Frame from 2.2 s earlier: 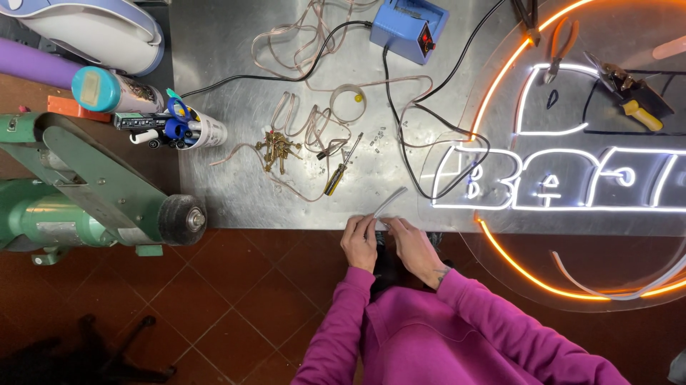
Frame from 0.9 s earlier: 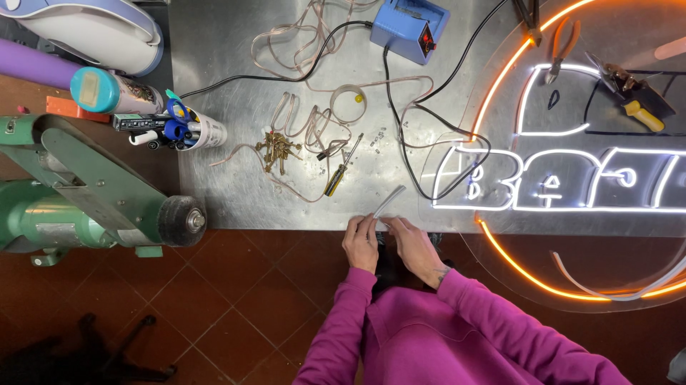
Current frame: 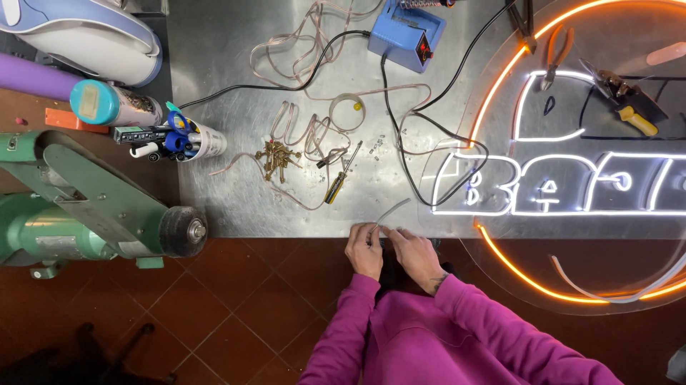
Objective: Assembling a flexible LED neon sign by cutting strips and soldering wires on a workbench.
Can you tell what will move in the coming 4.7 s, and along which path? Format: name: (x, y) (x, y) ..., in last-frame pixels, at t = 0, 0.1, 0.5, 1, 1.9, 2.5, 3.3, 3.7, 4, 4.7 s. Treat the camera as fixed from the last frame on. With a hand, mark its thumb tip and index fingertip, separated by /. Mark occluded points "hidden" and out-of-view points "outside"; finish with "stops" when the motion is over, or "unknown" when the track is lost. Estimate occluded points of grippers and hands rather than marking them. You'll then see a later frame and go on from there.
tiny white LED strip segment: hidden hidden hidden hidden hidden hidden (440, 246) (480, 256) (494, 253) (553, 287)
slim metal craft knife: (386, 228) (386, 228) (386, 228) (385, 226) (384, 226) (383, 225) (467, 239) (513, 244) (534, 261) (553, 286)
left hand: (379, 226)/(377, 225) (379, 226)/(377, 225) (378, 225)/(376, 225) (377, 222)/(375, 221) (377, 219)/(376, 219) (374, 220)/(371, 218) (436, 261)/(440, 254) (488, 265)/(477, 248) (495, 263)/(501, 253) (562, 294)/(573, 290)
right hand: (394, 238)/(386, 234) (391, 236)/(389, 236) (391, 230)/(394, 240) (388, 224)/(392, 242) (387, 230)/(392, 241) (386, 229)/(394, 241) (444, 255)/(439, 258) (487, 259)/(480, 263) (515, 270)/(507, 263) (558, 297)/(555, 294)

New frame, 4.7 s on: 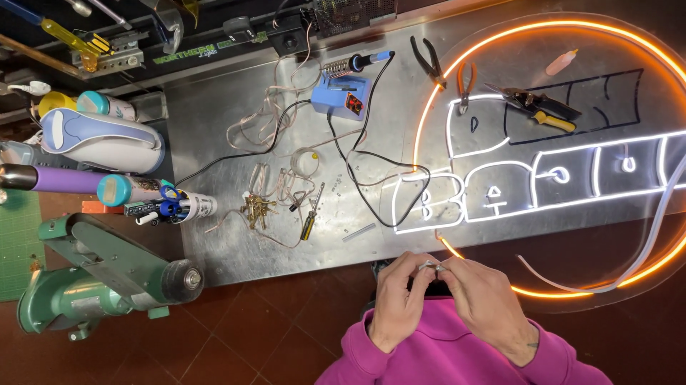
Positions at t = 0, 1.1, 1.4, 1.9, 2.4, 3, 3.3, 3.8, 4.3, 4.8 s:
tiny white LED strip segment: (424, 266) (437, 271) (439, 270) (439, 268) (444, 269) (441, 268) (438, 268) (437, 264) (436, 262) (442, 263)
slim metal craft knife: (441, 268) (454, 276) (455, 276) (455, 273) (457, 274) (452, 271) (450, 270) (447, 266) (447, 264) (457, 265)
left hand: (430, 270)/(439, 266) (442, 274)/(449, 276) (445, 274)/(449, 279) (446, 270)/(451, 275) (450, 271)/(453, 272) (442, 272)/(445, 264) (443, 272)/(446, 271) (439, 267)/(440, 263) (441, 267)/(444, 266) (447, 269)/(454, 248)
right hand: (444, 277)/(445, 275) (457, 281)/(463, 283) (458, 281)/(467, 284) (459, 279)/(470, 281) (461, 277)/(470, 282) (457, 273)/(464, 278) (452, 272)/(462, 278) (451, 269)/(457, 269) (449, 268)/(456, 268) (461, 267)/(469, 267)

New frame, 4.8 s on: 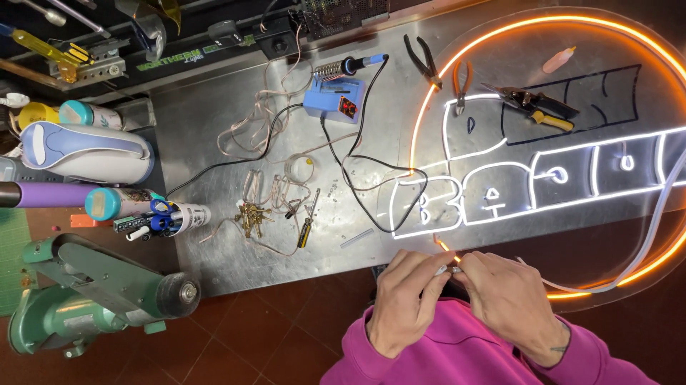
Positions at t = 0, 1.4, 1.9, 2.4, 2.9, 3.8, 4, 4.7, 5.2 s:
tiny white LED strip segment: (441, 271) (437, 271) (438, 260) (435, 257) (442, 271) hidden hidden hidden (443, 276)
slim metal craft knife: (456, 269) (451, 269) (450, 261) (484, 261) (486, 263) (473, 260) (473, 264) (479, 272) (482, 269)
left hand: (445, 277)/(452, 255) (445, 278)/(425, 253) (445, 269)/(424, 247) (435, 266)/(409, 236) (439, 273)/(431, 247) (449, 272)/(448, 261) (445, 273)/(448, 265) (441, 268)/(395, 245) (458, 284)/(439, 258)
right hand: (460, 272)/(468, 271) (454, 270)/(465, 273) (455, 266)/(459, 261) (448, 274)/(459, 258) (454, 275)/(454, 273) (452, 261)/(451, 273) (453, 260)/(444, 276) (449, 287)/(441, 283) (453, 274)/(441, 278)

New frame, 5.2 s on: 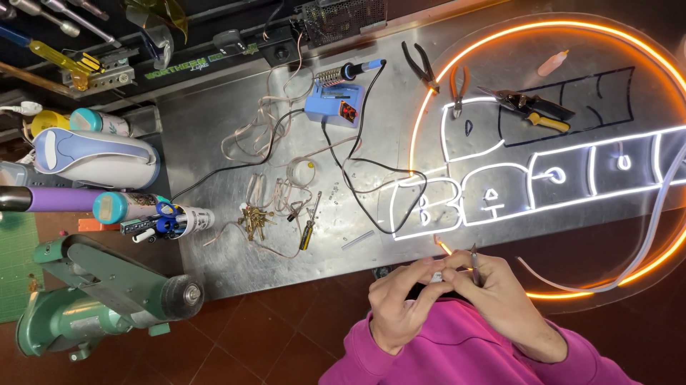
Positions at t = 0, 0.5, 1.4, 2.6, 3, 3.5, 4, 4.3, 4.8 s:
tiny white LED strip segment: (436, 277) (438, 279) (442, 284) (445, 299) (450, 301) (453, 305) (450, 304) (438, 294) (387, 281)
slim metal craft knife: (475, 269) (473, 274) (462, 282) (463, 299) (463, 301) (467, 302) (462, 302) (455, 292) (396, 266)
left hand: (450, 284)/(430, 258) (448, 288)/(446, 275) (440, 288)/(441, 276) (450, 305)/(449, 295) (451, 305)/(453, 294) (456, 310)/(455, 300) (454, 309)/(454, 298) (433, 293)/(435, 286) (376, 283)/(375, 279)
right hand: (447, 275)/(435, 280) (450, 274)/(436, 282) (476, 291)/(458, 278) (478, 305)/(449, 293) (476, 308)/(446, 292) (476, 308)/(452, 297) (482, 315)/(460, 295) (462, 298)/(447, 294) (384, 277)/(407, 286)

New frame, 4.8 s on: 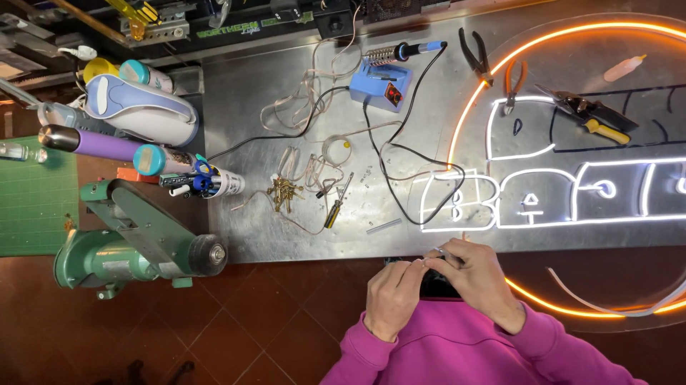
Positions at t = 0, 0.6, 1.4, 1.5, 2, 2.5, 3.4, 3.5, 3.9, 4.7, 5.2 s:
tiny white LED strip segment: (436, 265) (382, 245) (422, 251) (429, 254) (451, 262) (461, 265) (460, 274) (463, 274) (468, 280) (474, 281) (482, 286)
slim metal craft knife: (442, 252) (411, 235) (447, 250) (452, 253) (465, 269) (473, 273) (476, 280) (476, 281) (480, 287) (487, 290) (493, 295)
left hand: (421, 266)/(421, 262) (384, 251)/(383, 242) (426, 257)/(430, 248) (431, 258)/(436, 251) (454, 268)/(461, 259) (463, 271)/(469, 259) (468, 282)/(466, 292) (471, 281)/(463, 296) (471, 282)/(465, 292) (482, 284)/(468, 292) (486, 290)/(469, 292)
right hand: (428, 262)/(451, 274) (394, 241)/(393, 241) (456, 257)/(442, 250) (461, 262)/(447, 253) (473, 280)/(464, 266) (478, 281)/(490, 282) (482, 288)/(489, 291) (482, 289)/(489, 291) (486, 293)/(496, 298) (494, 298)/(505, 300) (496, 301)/(504, 307)

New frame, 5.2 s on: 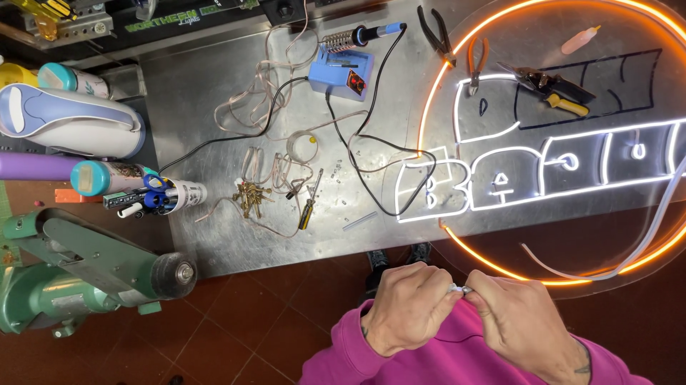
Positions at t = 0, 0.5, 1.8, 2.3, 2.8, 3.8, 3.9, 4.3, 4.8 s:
tiny white LED strip segment: (454, 288) (447, 287) (465, 296) (459, 296) (459, 294) (463, 292) (462, 289) (464, 283) (468, 285)
slim metal craft knife: (466, 290) (461, 290) (474, 298) (468, 298) (467, 295) (493, 284) (492, 278) (477, 284) (478, 287)
left hand: (459, 291)/(443, 295) (456, 290)/(437, 307) (470, 293)/(447, 301) (466, 296)/(450, 301) (468, 294)/(453, 298) (463, 297)/(454, 292) (460, 295)/(451, 290) (468, 289)/(454, 296) (474, 292)/(463, 296)
right hand: (470, 296)/(478, 301) (461, 295)/(471, 303) (483, 307)/(491, 306) (473, 307)/(483, 309) (474, 308)/(485, 307) (475, 293)/(470, 286) (472, 292)/(468, 285) (479, 294)/(470, 283) (481, 299)/(468, 287)

